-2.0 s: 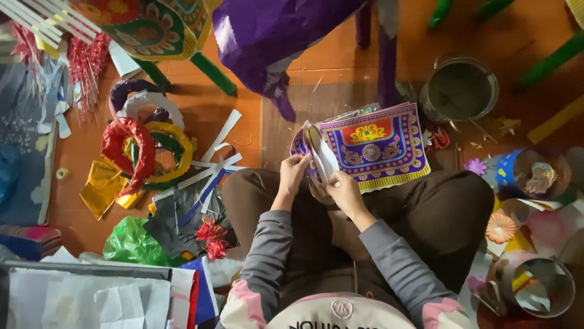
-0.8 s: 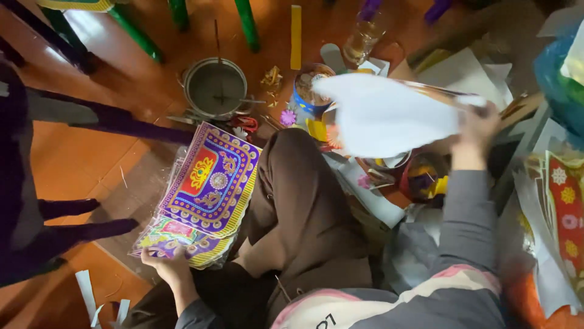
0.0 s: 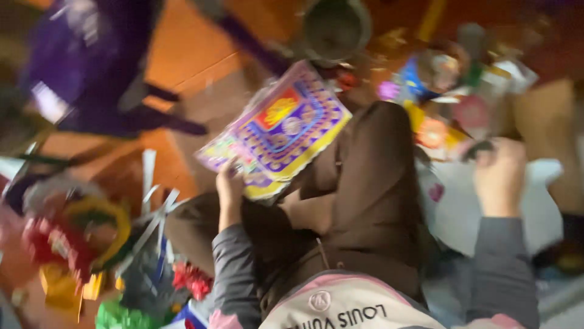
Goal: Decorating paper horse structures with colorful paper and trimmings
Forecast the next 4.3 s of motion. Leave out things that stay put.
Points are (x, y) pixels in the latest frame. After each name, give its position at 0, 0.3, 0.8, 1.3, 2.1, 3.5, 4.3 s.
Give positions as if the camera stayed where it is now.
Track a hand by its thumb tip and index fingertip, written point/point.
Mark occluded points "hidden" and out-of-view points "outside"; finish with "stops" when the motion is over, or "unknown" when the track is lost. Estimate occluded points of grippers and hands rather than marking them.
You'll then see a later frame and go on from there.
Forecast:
white-backed shaped paper cutout: (488, 206) (480, 196) stops
pink and green lotus cutout: (224, 151) (220, 154) (234, 155) (233, 152) (230, 155) (512, 95) (485, 117)
left hand: (242, 176)/(238, 157) (242, 174)/(233, 150) (238, 172)/(223, 149) (243, 172)/(230, 153) (238, 176)/(233, 155) (229, 160)/(235, 167) (218, 169)/(214, 167)
right hand: (487, 159)/(494, 151) (257, 196)/(244, 193) (246, 168)/(246, 141) (249, 166)/(245, 160) (247, 160)/(241, 158) (503, 114)/(504, 120) (276, 166)/(272, 160)

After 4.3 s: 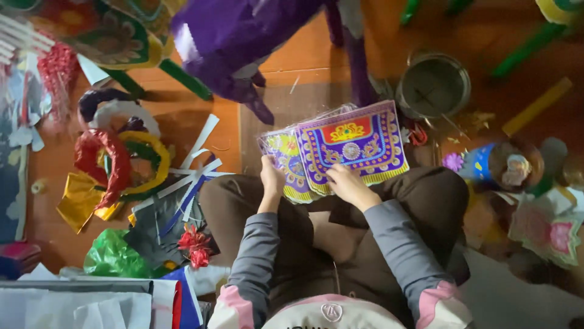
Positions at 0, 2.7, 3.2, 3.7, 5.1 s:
plastic pack of printed decorations: (294, 164) (287, 153) stops
left hand: (275, 160)/(272, 156) (250, 159)/(250, 155) (246, 167)/(243, 167) (250, 165)/(238, 171) unknown

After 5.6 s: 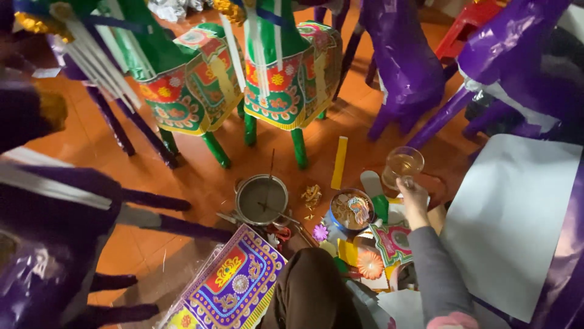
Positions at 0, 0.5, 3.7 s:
glass mug of tea: (402, 168) (329, 205) (374, 175)
right hand: (397, 179)/(402, 183) (352, 225)/(358, 228) (384, 205)/(397, 216)

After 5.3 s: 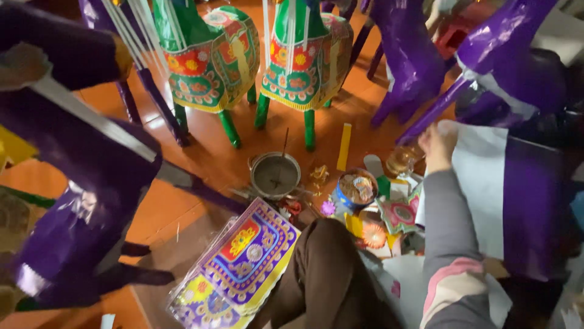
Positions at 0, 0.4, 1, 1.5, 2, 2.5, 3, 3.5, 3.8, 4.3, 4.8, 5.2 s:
purple patterned saddle papers: (252, 250) (252, 250) (252, 250) (252, 250) (249, 258) (253, 258) (245, 260) (233, 279) (234, 279) (237, 275) (233, 281) (235, 285)
plastic pack of printed decorations: (205, 297) (205, 297) (205, 297) (205, 297) (205, 297) (205, 297) (203, 316) (236, 313) (242, 300) (243, 289) (250, 278) (249, 284)
large white and purple paper sheet: (497, 196) (445, 208) (445, 208) (445, 208) (445, 208) (445, 208) (445, 208) (445, 208) (445, 208) (445, 208) (445, 208) hidden
purple paper horse with yellow mane: (91, 201) (91, 201) (72, 211) (45, 214) (50, 231) stops
thin glue brush stick: (299, 189) (299, 189) (299, 189) (299, 189) (299, 189) (299, 189) (299, 189) (299, 189) (299, 189) (283, 188) (270, 210) (274, 245)
right hand: (430, 124)/(440, 122) (300, 131)/(301, 132) (190, 210)/(194, 181) (196, 209)/(201, 190) (231, 298)/(230, 291) (277, 234)/(282, 221) (264, 236)/(262, 230) (257, 252)/(255, 240) (253, 260)/(253, 246) (290, 199)/(286, 189) (271, 220)/(269, 217) (268, 242)/(262, 243)

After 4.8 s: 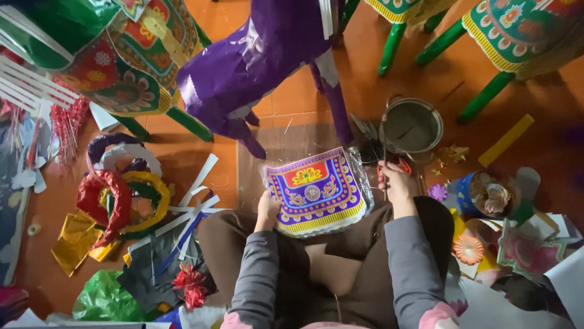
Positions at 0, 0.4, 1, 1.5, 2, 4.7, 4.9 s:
thin glue brush stick: (384, 155) (374, 189) hidden hidden hidden hidden (429, 154)
yellow paper cutout: hidden hidden hidden hidden hidden (191, 214) (279, 236)
stack of yellow paper cutouts: hidden hidden hidden hidden hidden (206, 200) (284, 221)
left hand: (284, 201)/(279, 191) (301, 210)/(286, 185) (298, 227)/(286, 192) (298, 227)/(285, 192) (298, 226)/(286, 192) (181, 203)/(180, 193) (268, 213)/(267, 206)
right hand: (382, 165)/(381, 162) (373, 184)/(367, 181) (345, 186)/(338, 188) (353, 188)/(348, 190) (347, 187)/(344, 190) (333, 193)/(333, 193) (292, 238)/(294, 227)

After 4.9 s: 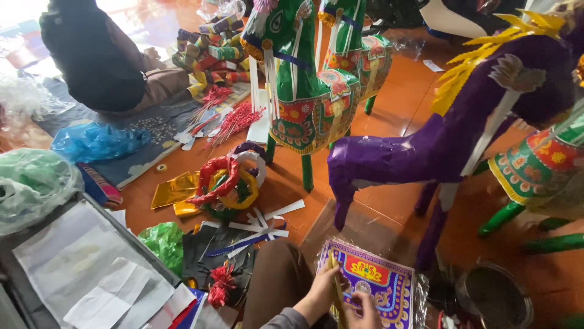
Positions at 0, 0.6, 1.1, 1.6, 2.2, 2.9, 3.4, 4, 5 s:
yellow paper cutout: (337, 292) (347, 311) (343, 310) (357, 309) (380, 297) (372, 297) (370, 271) (371, 279) (371, 281)
stack of yellow paper cutouts: (334, 291) (342, 306) (340, 308) (337, 302) (242, 257) (240, 269) stops
left hand: (340, 267)/(343, 261) (350, 295)/(350, 291) (354, 301)/(353, 302) (350, 305)/(350, 294) (250, 251)/(240, 234) (361, 267)/(357, 261) (371, 279)/(371, 280) (364, 262)/(363, 253) (364, 289)/(376, 275)
right hand: (343, 306)/(350, 297) (351, 322)/(347, 312) (346, 314)/(345, 311) (367, 307)/(364, 313) (391, 309)/(390, 315) (381, 301)/(380, 304) (366, 285)/(366, 282) (371, 292)/(378, 291) (360, 301)/(360, 295)

